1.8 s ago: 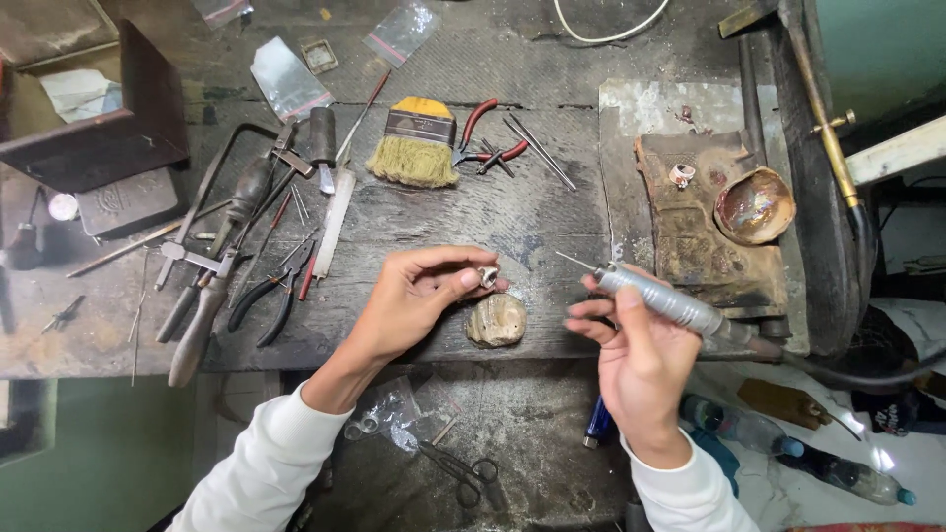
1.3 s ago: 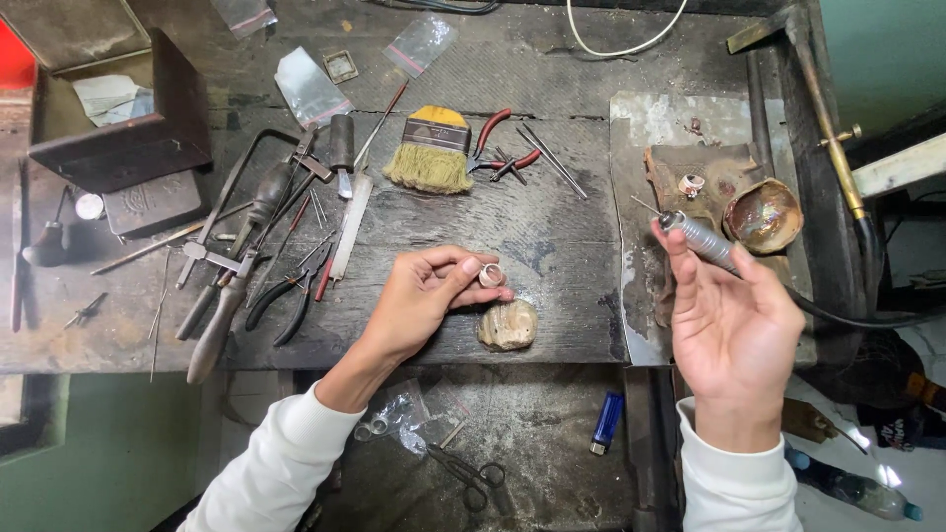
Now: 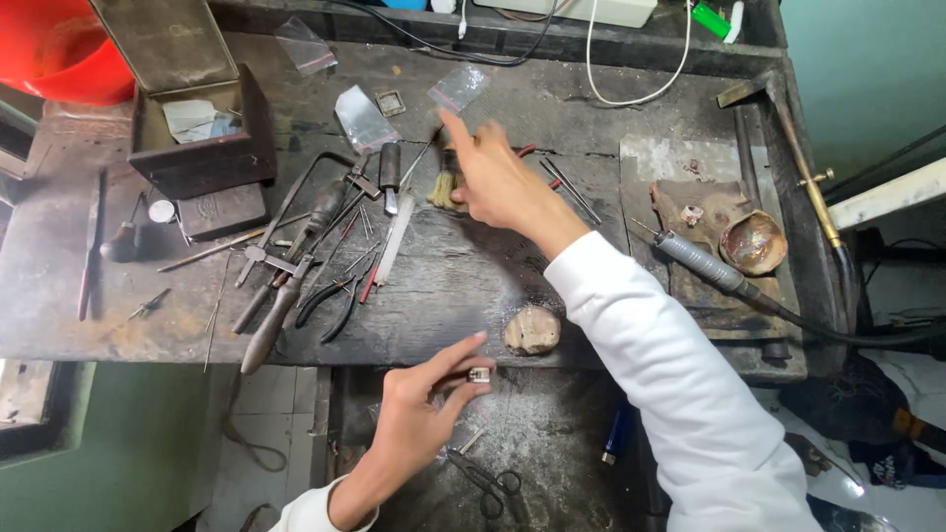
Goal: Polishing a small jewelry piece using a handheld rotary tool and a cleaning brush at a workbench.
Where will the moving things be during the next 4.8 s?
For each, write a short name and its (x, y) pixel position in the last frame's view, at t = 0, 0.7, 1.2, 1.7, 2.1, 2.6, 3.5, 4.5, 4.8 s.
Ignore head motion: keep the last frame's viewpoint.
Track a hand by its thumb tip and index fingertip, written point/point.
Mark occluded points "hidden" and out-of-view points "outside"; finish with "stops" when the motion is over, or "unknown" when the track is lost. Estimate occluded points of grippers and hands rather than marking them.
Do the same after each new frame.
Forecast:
small silver ring: (479, 375) hidden hidden (490, 402) (489, 401) hidden hidden hidden hidden
yellow-handled flat brush: (448, 180) (582, 292) (596, 345) (624, 310) (606, 380) (607, 365) (560, 300) (571, 375) (524, 382)
left hand: (484, 385)/(481, 337) (502, 418)/(507, 401) (498, 412)/(508, 401) (495, 410)/(505, 391) (491, 409)/(502, 390) (500, 417)/(502, 405) (497, 419)/(502, 406) (486, 410)/(492, 399) (483, 409)/(489, 396)
right hand: (457, 196)/(442, 114) (639, 313)/(573, 315) (630, 371)/(580, 355) (672, 336)/(641, 308) (654, 401)/(616, 376) (626, 394)/(594, 363) (585, 330)/(555, 296) (586, 411)/(562, 381) (538, 432)/(511, 395)

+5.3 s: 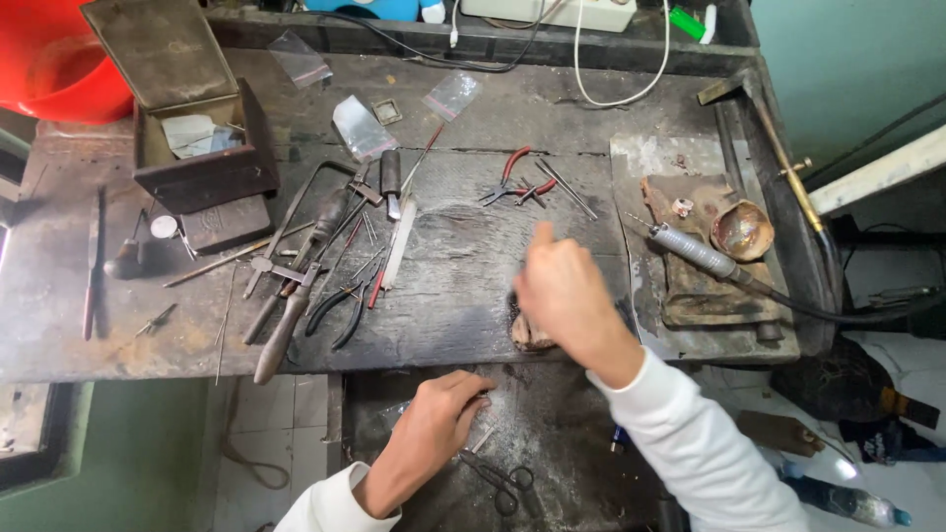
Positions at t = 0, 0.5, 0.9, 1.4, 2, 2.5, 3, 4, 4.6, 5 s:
small silver ring: hidden hidden hidden hidden hidden (473, 406) (479, 386) hidden (489, 379) (479, 373)
yellow-handled flat brush: (507, 315) (481, 259) (477, 321) (456, 321) (468, 334) (520, 393) (550, 376) (529, 389) (553, 375) (567, 379)
left hand: (484, 400)/(494, 388) (479, 398)/(489, 386) (476, 404)/(488, 391) (486, 406)/(492, 396) (468, 419)/(496, 411) (481, 413)/(477, 391) (480, 398)/(476, 377) (509, 406)/(486, 382) (506, 401)/(488, 369) (494, 387)/(481, 362)
right hand: (533, 270)/(543, 250) (509, 292)/(470, 250) (516, 366)/(458, 323) (523, 353)/(463, 314) (510, 360)/(463, 348) (551, 425)/(555, 393) (588, 403)/(580, 378) (560, 405)/(557, 376) (589, 400)/(587, 369) (595, 400)/(602, 378)

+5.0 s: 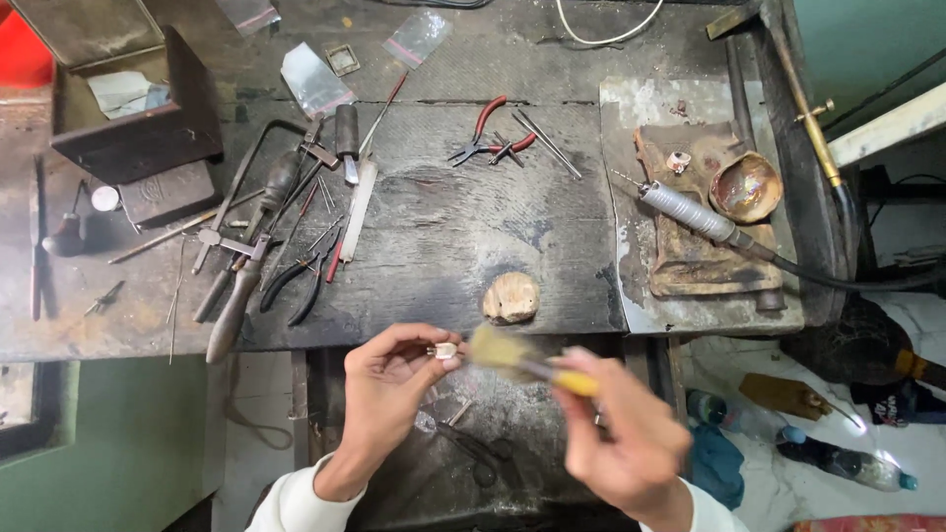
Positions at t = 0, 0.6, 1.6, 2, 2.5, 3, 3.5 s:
small silver ring: (445, 350) hidden (489, 321) (505, 315) (495, 299) (498, 312) (495, 314)
yellow-handled flat brush: (526, 362) (492, 356) (511, 143) stops
left hand: (460, 365)/(446, 339) (459, 371)/(448, 336) (488, 322)/(488, 318) (502, 313)/(509, 309) (499, 312)/(493, 311) (500, 328)/(489, 296) (503, 333)/(487, 300)
right hand: (561, 383)/(569, 360) (536, 378)/(528, 350) (531, 191)/(568, 129) (512, 329)/(522, 301) (507, 315)/(499, 306) (511, 338)/(500, 316) (508, 340)/(500, 319)

